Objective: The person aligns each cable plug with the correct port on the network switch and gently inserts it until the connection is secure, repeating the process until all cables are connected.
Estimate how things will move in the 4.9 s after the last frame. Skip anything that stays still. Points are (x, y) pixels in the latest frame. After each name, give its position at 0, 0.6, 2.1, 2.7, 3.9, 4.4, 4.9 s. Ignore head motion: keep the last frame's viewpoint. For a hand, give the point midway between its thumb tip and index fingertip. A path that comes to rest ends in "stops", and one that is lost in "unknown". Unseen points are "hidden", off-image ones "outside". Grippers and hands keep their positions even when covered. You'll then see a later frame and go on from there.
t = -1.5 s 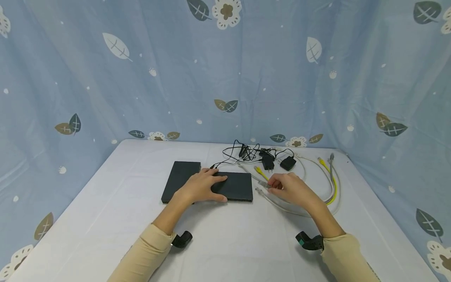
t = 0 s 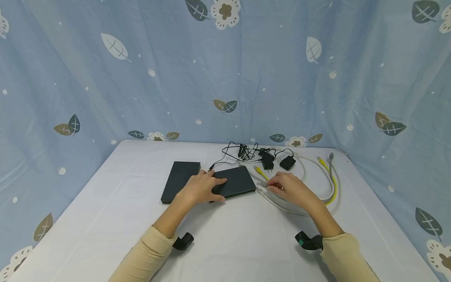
gray ethernet cable: (327, 201) (325, 201) (323, 198) (321, 196) (313, 186) (310, 183) (309, 179)
right hand: (268, 189) (266, 190) (264, 187) (264, 193) (263, 182) (264, 187) (264, 192)

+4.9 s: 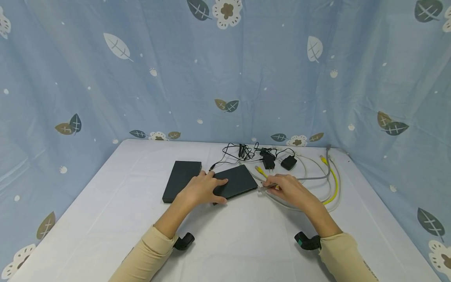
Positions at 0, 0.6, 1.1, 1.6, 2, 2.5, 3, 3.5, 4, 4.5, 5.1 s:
gray ethernet cable: (310, 179) (311, 176) (313, 183) (315, 188) (318, 194) (318, 194) (319, 200) (318, 202) (318, 199) stops
left hand: (226, 193) (227, 192) (227, 194) (224, 198) (226, 198) (230, 197) (233, 194) (232, 195) (234, 189) stops
right hand: (265, 191) (265, 190) (264, 190) (265, 189) (265, 190) (264, 188) (263, 188) (262, 188) (260, 183) stops

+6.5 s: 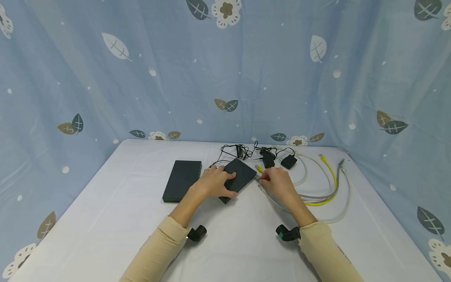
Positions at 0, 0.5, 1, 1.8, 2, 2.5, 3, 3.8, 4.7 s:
right hand: (260, 182) (259, 182) (259, 182) (257, 181) (257, 180) (266, 174) (268, 183) (272, 194) (277, 200)

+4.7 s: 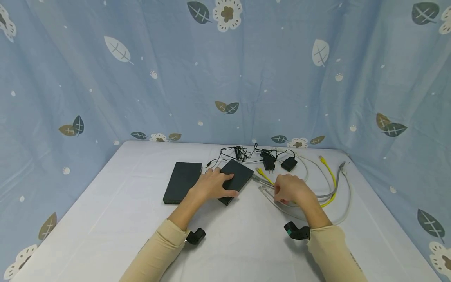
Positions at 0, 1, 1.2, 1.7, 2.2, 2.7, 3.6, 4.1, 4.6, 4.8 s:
right hand: (277, 201) (270, 189) (270, 188) (270, 187) (267, 187) (264, 183) (263, 184) (264, 181) (262, 184) (262, 186)

